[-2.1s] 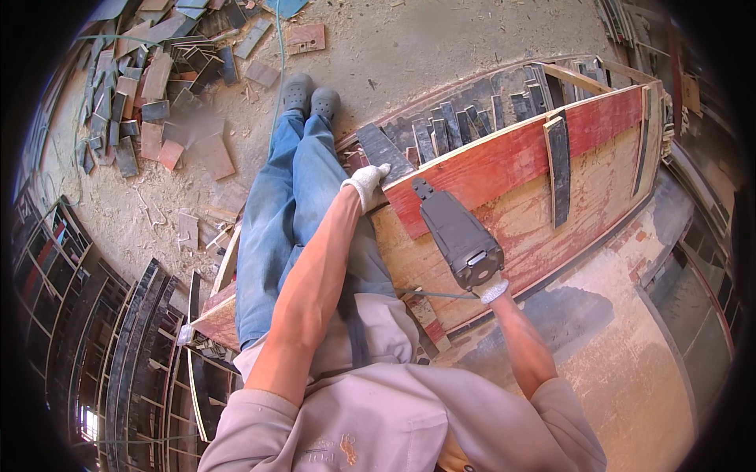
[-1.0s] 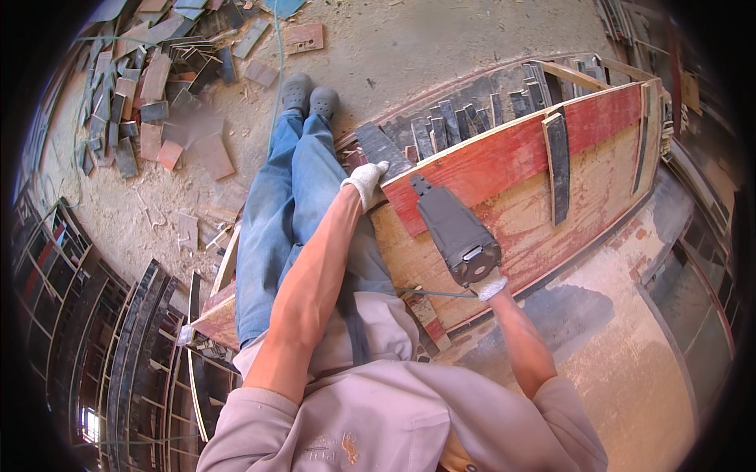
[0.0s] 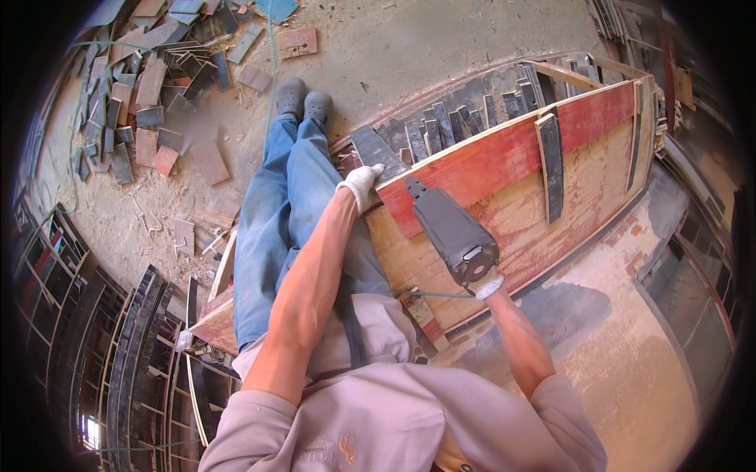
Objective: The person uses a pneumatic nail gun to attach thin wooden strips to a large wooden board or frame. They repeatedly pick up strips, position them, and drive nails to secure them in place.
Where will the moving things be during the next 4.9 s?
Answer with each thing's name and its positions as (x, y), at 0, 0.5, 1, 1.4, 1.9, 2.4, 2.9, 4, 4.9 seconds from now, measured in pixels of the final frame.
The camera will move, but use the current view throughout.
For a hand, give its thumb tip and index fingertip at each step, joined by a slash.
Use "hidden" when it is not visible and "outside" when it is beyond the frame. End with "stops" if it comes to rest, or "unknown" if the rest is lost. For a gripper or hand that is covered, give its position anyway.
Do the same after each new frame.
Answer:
black pneumatic nail gun: (455, 234) (451, 239) (451, 241) (448, 240) (440, 245) (462, 254) (430, 281) (347, 256) (330, 262)
left hand: (382, 164)/(386, 165) (383, 164)/(388, 165) (383, 164)/(388, 166) (383, 163)/(388, 165) (383, 163)/(387, 165) (377, 167)/(385, 169) (348, 188)/(355, 182) (344, 172)/(352, 179) (346, 175)/(358, 177)
right hand: (447, 267)/(444, 244) (440, 272)/(436, 249) (438, 270)/(435, 249) (440, 269)/(435, 248) (428, 278)/(430, 257) (432, 280)/(433, 275) (411, 281)/(407, 303) (322, 247)/(313, 254) (295, 274)/(312, 256)

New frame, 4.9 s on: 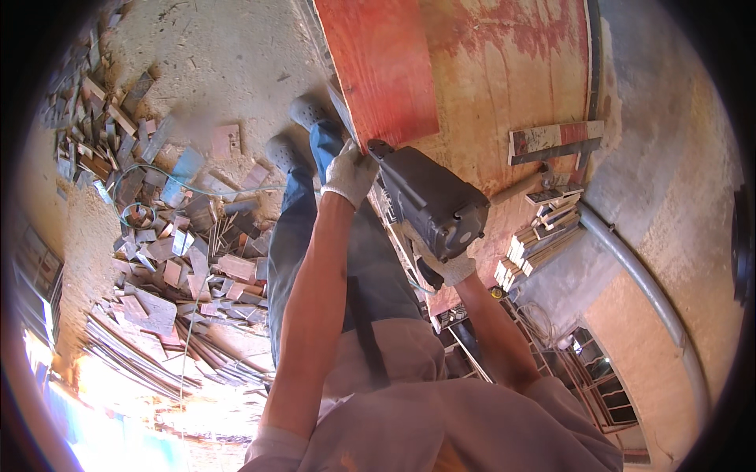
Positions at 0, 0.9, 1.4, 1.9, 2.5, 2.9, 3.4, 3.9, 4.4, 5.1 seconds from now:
black pneumatic nail gun: (430, 201) (495, 213) (476, 252) (461, 265) (464, 269) (470, 279) (472, 274) stops
silver strip of nails: hidden hidden hidden hidden hidden (482, 292) (461, 280) (444, 281) (467, 280) hidden
silver strip of nails: hidden hidden hidden hidden hidden hidden (478, 235) (443, 249) (465, 256) (459, 259)
left hand: (356, 143)/(363, 128) (359, 154)/(346, 128) (456, 232)/(464, 216) (431, 322)/(434, 322) (449, 326)/(443, 317) (489, 280)/(482, 263) (480, 247)/(472, 239) (468, 237)/(453, 238) (473, 259)/(455, 245) (444, 277)/(441, 272)
right hand: (415, 249)/(411, 220) (476, 237)/(464, 224) (480, 253)/(482, 266) (462, 248)/(457, 260) (461, 283)/(457, 294) (486, 295)/(479, 290) (462, 291)/(462, 278) (446, 289)/(435, 284) (461, 294)/(455, 285) (474, 277)/(470, 278)

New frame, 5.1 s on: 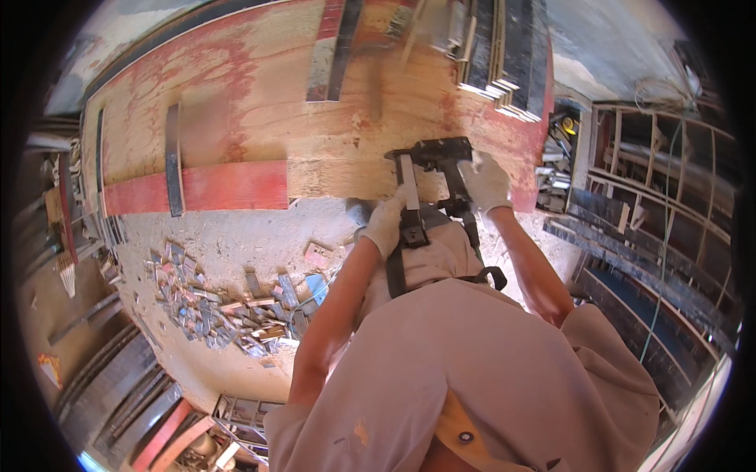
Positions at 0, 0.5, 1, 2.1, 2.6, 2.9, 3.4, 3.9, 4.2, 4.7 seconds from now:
black pneumatic nail gun: (435, 171) (421, 152) (292, 106) (321, 298) (245, 341) (251, 335) (247, 298) (237, 273) (240, 258) (250, 240)
black plywood strip: (174, 160) (174, 160) (174, 160) (229, 134) (277, 147) (277, 137) stops
silver strip of nails: (408, 181) (391, 156) (260, 137) hidden hidden hidden hidden hidden hidden hidden
left hand: (407, 204)/(413, 201) (396, 216)/(373, 188) (283, 200)/(267, 176) (234, 186)/(235, 193) (258, 186)/(289, 171) (268, 174)/(295, 177) stops
right hand: (460, 166)/(477, 164) (432, 145)/(433, 153) (288, 133)/(290, 132) (304, 304)/(302, 310) (227, 339)/(227, 336) (235, 327)/(240, 327) (227, 301)/(248, 299) (220, 279)/(246, 273) (224, 266)/(253, 262) (235, 245)/(263, 240)

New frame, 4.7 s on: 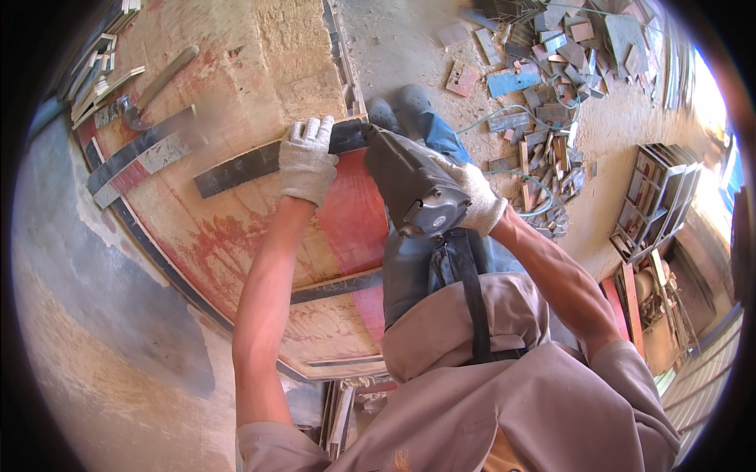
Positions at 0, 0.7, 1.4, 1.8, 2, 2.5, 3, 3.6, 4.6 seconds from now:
black pneumatic nail gun: (413, 183) (416, 194) (440, 196) (406, 179) (399, 160) (403, 133) (397, 138) (407, 130) (442, 126)
left hand: (332, 158)/(327, 117) (332, 155)/(328, 117) (340, 150)/(313, 116) (322, 180)/(309, 182) (305, 175)/(313, 184) (296, 161)/(320, 178) (297, 158)/(318, 174) stops
right hand: (425, 207)/(417, 158) (425, 223)/(420, 179) (445, 227)/(437, 178) (415, 214)/(400, 167) (415, 207)/(400, 178) (436, 181)/(409, 169) (434, 186)/(412, 172) (442, 179)/(420, 168) (467, 170)/(450, 155)

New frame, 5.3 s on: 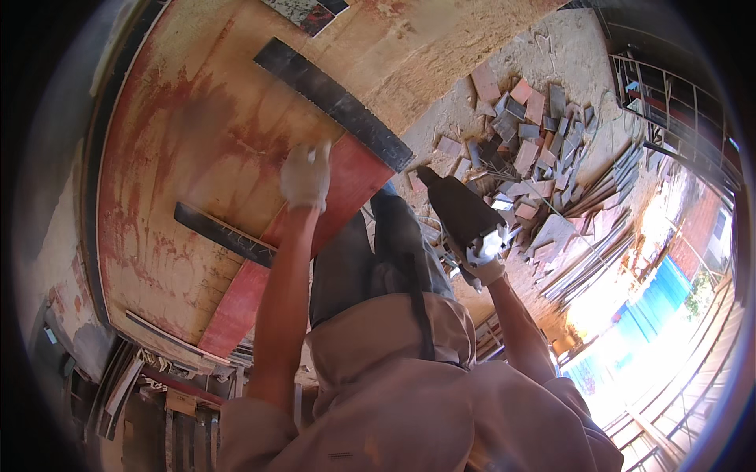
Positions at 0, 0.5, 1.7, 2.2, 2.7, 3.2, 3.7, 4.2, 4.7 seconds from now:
black pneumatic nail gun: (464, 217) (495, 208) (284, 316) (184, 349) (189, 345) (208, 361) (217, 365) stops
black plywood strip with white scribbles: (233, 240) (238, 250) (239, 386) stops
long dark plywood strip: (174, 339) (174, 339) (174, 328) (241, 395) (259, 325) (243, 321) stops
left hand: (326, 144)/(309, 146) (290, 258)/(288, 259) (223, 342)/(208, 344) (265, 390)/(263, 380) (261, 321)/(254, 316) (245, 326)/(236, 323) stops
right hand: (455, 251)/(457, 244) (490, 243)/(484, 238) (309, 326)/(304, 322) (194, 349)/(196, 350) (199, 345)/(203, 347) (204, 365)/(204, 354) (212, 366)/(212, 361) stops

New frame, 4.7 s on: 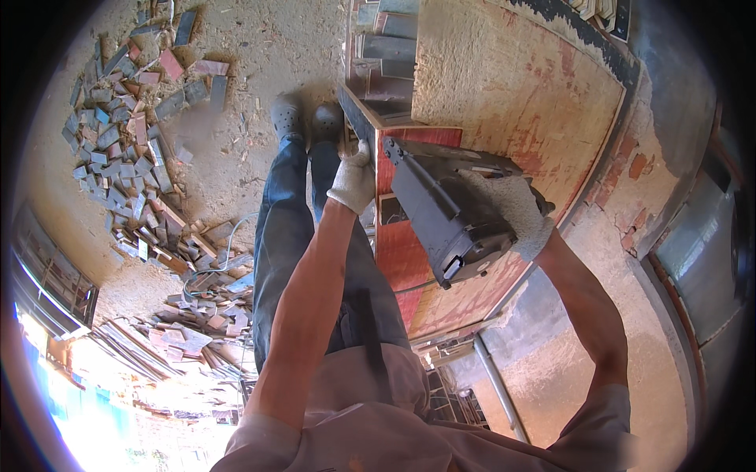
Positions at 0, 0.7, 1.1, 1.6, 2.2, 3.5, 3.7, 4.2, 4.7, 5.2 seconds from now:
black pneumatic nail gun: (449, 212) (449, 216) (450, 219) (447, 229) (468, 221) (443, 219) (441, 220) (437, 224) (462, 267) (435, 275)
black plywood strip with white scribbles: (393, 209) (393, 209) (393, 209) (393, 209) (393, 209) (393, 209) (393, 209) (393, 209) (393, 209) (476, 217)
left hand: (362, 141)/(379, 135) (367, 144)/(381, 137) (365, 142)/(379, 136) (369, 141)/(384, 134) (361, 142)/(385, 140) (364, 151)/(377, 153) (371, 148)/(384, 151) (370, 149)/(384, 151) (344, 149)/(344, 151) (360, 194)/(347, 183)
right hand: (464, 219)/(457, 173) (465, 232)/(460, 186) (464, 236)/(460, 185) (459, 246)/(456, 200) (445, 266)/(441, 249) (413, 265)/(414, 241) (413, 260)/(415, 238) (413, 264)/(413, 245) (433, 288)/(439, 272) (424, 282)/(450, 268)

